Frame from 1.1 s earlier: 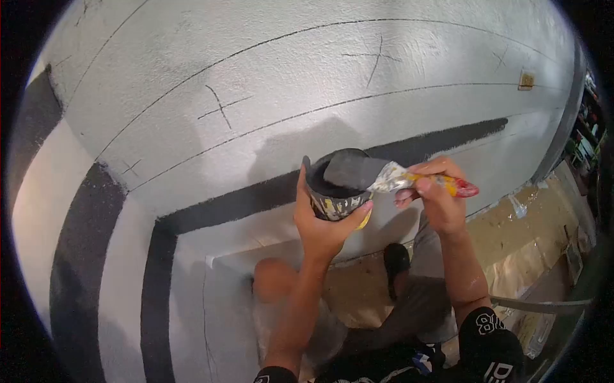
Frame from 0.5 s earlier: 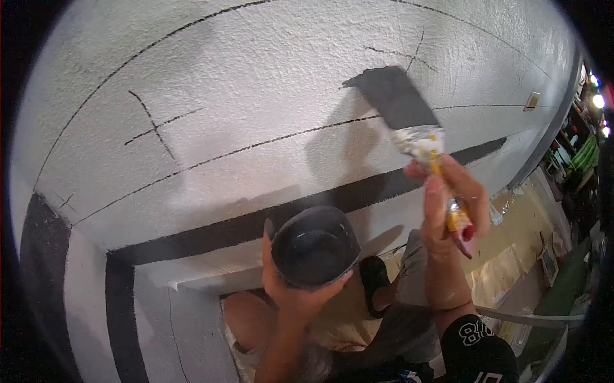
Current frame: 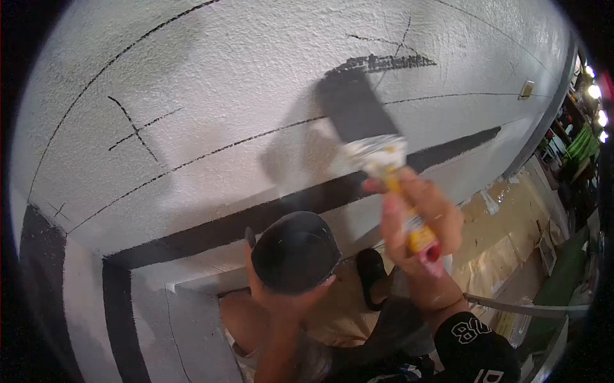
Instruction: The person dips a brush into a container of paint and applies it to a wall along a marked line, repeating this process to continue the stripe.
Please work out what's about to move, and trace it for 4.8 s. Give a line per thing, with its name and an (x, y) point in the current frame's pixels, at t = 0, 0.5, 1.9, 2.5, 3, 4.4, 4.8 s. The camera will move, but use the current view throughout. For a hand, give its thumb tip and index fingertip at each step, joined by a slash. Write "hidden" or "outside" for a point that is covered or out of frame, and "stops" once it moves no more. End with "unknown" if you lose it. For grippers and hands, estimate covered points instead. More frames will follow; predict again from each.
paintbrush with yellow and red handle: (382, 165) (454, 154) (444, 161) (455, 158) (334, 197) (320, 203) (414, 172)
small dark paint container: (296, 254) (276, 265) (270, 265) (268, 264) (267, 263) (250, 268) (250, 269)
left hand: (336, 280)/(252, 238) (305, 287)/(240, 256) (298, 277)/(243, 254) unknown
right hand: (401, 195)/(414, 166) (454, 174)/(463, 158) (455, 182)/(468, 164) (455, 178)/(468, 164) (344, 221)/(351, 205) (325, 231)/(337, 207) (415, 196)/(427, 178)

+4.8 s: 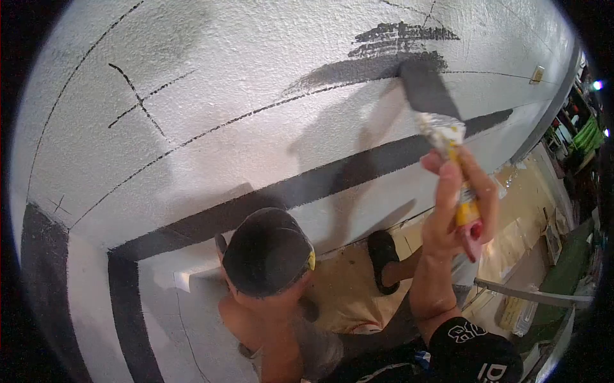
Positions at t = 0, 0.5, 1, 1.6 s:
paintbrush with yellow and red handle: (447, 144) (313, 190) (409, 154) (407, 155)
small dark paint container: (268, 254) (264, 254) (264, 259) (255, 260)
left hand: (309, 263)/(240, 236) (306, 266)/(228, 240) (295, 276)/(234, 257) (295, 277)/(227, 251)
right hand: (450, 169)/(460, 151) (331, 219)/(330, 191) (414, 184)/(426, 161) (414, 186)/(428, 159)

